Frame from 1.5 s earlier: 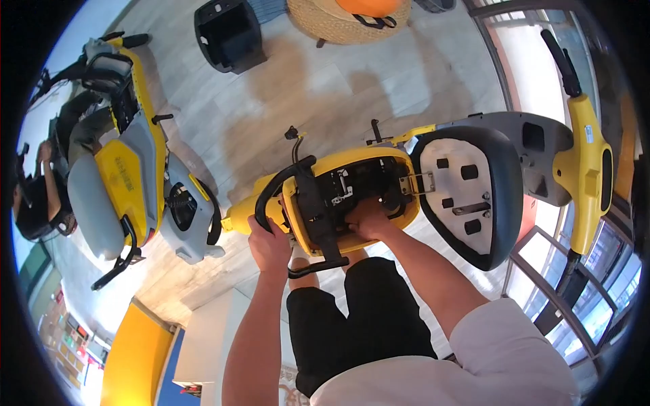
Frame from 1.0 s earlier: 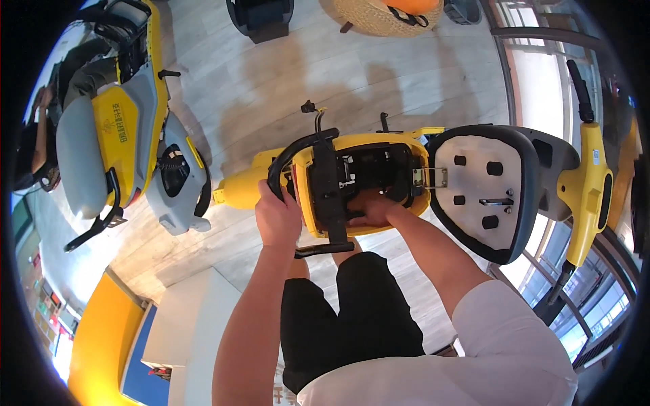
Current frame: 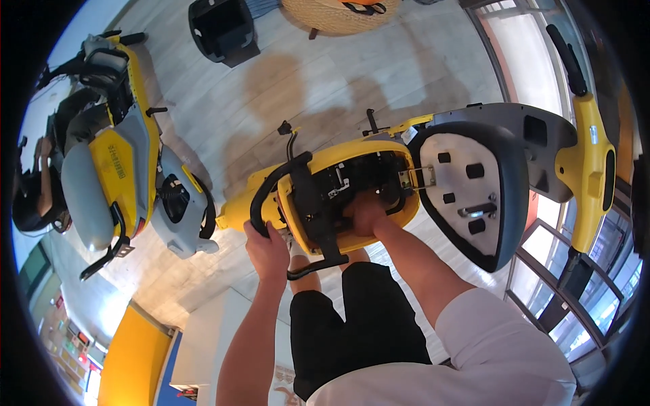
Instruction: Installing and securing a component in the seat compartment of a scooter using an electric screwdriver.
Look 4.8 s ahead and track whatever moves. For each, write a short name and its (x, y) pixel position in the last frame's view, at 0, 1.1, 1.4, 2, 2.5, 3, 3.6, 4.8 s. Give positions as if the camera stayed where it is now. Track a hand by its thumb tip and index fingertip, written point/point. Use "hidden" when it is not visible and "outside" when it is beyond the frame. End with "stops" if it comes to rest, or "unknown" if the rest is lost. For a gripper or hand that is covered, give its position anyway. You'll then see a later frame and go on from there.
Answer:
yellow scooter with black seat: (391, 183) (393, 183) (393, 181) (378, 186) (382, 185) stops
left hand: (269, 224)/(261, 224) (269, 215)/(260, 212) (268, 215)/(261, 213) (265, 216)/(256, 211) (262, 214)/(254, 210) (260, 214)/(252, 211) (259, 213)/(251, 214) (255, 212)/(249, 214)
right hand: (359, 223)/(351, 215) (360, 227)/(348, 214) (359, 226)/(349, 215) (362, 170)/(361, 167) (368, 166)/(368, 165) (364, 165)/(364, 163) (355, 163)/(364, 151) (359, 163)/(360, 160)

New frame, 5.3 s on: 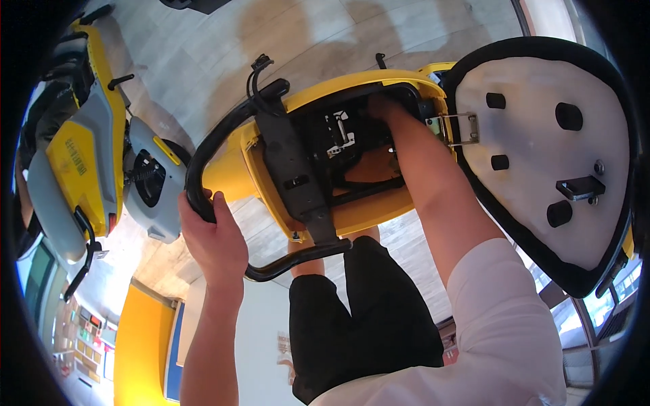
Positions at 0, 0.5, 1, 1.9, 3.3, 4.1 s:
yellow scooter with black seat: (398, 138) (398, 140) (394, 139) (337, 171) (316, 163) (288, 177)
left hand: (216, 197)/(208, 197) (210, 195)/(205, 199) (212, 198)/(207, 203) (241, 183)/(224, 178) (271, 182)/(259, 173) (274, 183)/(261, 171)
right hand: (359, 114)/(364, 95) (357, 114)/(361, 98) (354, 115)/(356, 94) (310, 209)/(317, 207) (355, 213)/(358, 221) (314, 231)/(318, 243)

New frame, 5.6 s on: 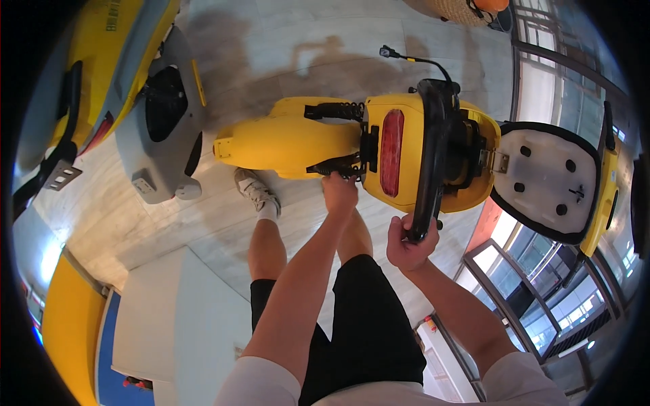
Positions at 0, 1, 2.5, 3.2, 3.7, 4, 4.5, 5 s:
yellow scooter with black seat: (457, 157) (464, 152) (477, 156) (470, 145) (466, 157) (464, 155) (469, 156) (471, 158)
left hand: (350, 180)/(338, 179) (396, 89)/(384, 70) (394, 104)/(388, 100) (376, 109)/(363, 101) (388, 103)/(381, 81) (389, 102)/(381, 81) (388, 104)/(380, 83) (393, 109)/(383, 83)
right hand: (396, 221)/(414, 217) (342, 214)/(355, 210) (358, 217)/(368, 210) (336, 232)/(339, 218) (342, 231)/(343, 218) (337, 234)/(337, 218) (346, 232)/(356, 230) (339, 238)/(347, 224)

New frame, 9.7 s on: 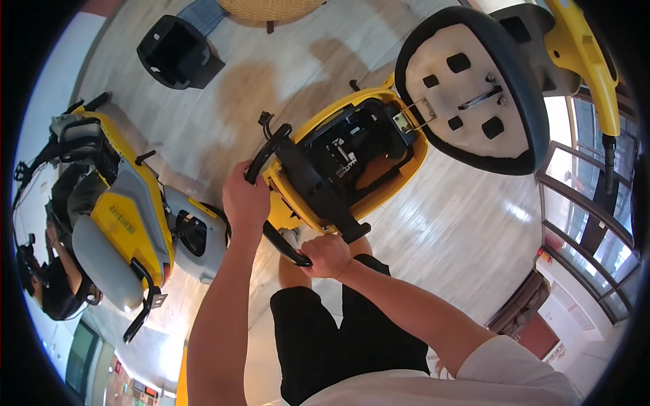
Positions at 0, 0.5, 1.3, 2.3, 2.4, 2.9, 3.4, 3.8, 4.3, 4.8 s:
yellow scooter with black seat: (388, 132) (391, 132) (384, 141) (383, 141) (382, 145) (383, 140) (390, 135) (379, 131) (385, 123) (439, 106)
left hand: (258, 175)/(250, 161) (261, 175)/(253, 161) (258, 181)/(250, 165) (258, 180)/(252, 164) (258, 180)/(252, 165) (261, 178)/(254, 163) (264, 177)/(257, 162) (261, 173)/(255, 159) (254, 159)/(246, 150) (314, 259)/(302, 251)
right hand: (300, 257)/(305, 252) (302, 257)/(306, 250) (368, 129)/(360, 124) (362, 135)/(357, 126) (360, 139)/(353, 127) (369, 140)/(369, 138) (363, 220)/(363, 207) (332, 292)/(333, 277) (381, 301)/(388, 293) (386, 305)/(385, 302)

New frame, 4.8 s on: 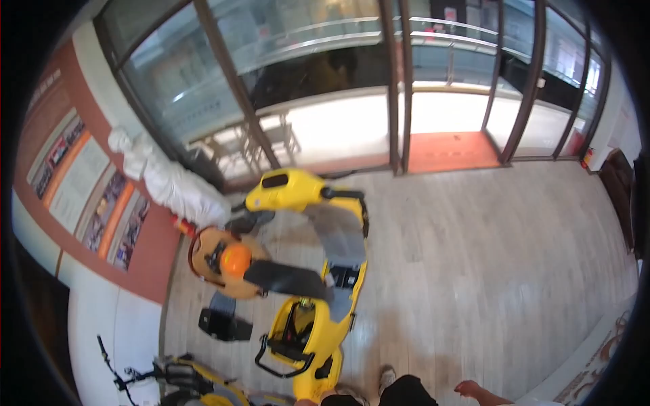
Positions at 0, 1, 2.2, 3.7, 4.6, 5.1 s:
yellow scooter with black seat: (317, 289) (317, 289) (317, 289) (317, 289) (306, 281) (305, 283)
left hand: (317, 389)/(312, 389) (365, 282)/(361, 287) (347, 187)/(347, 192) (244, 186)/(243, 193) (328, 217)/(357, 204) (326, 208)/(350, 197)
right hand: (450, 391)/(451, 391) (485, 290)/(483, 294) (369, 144)/(375, 145) (241, 196)/(242, 197) (242, 212)/(249, 227) (243, 220)/(250, 232)

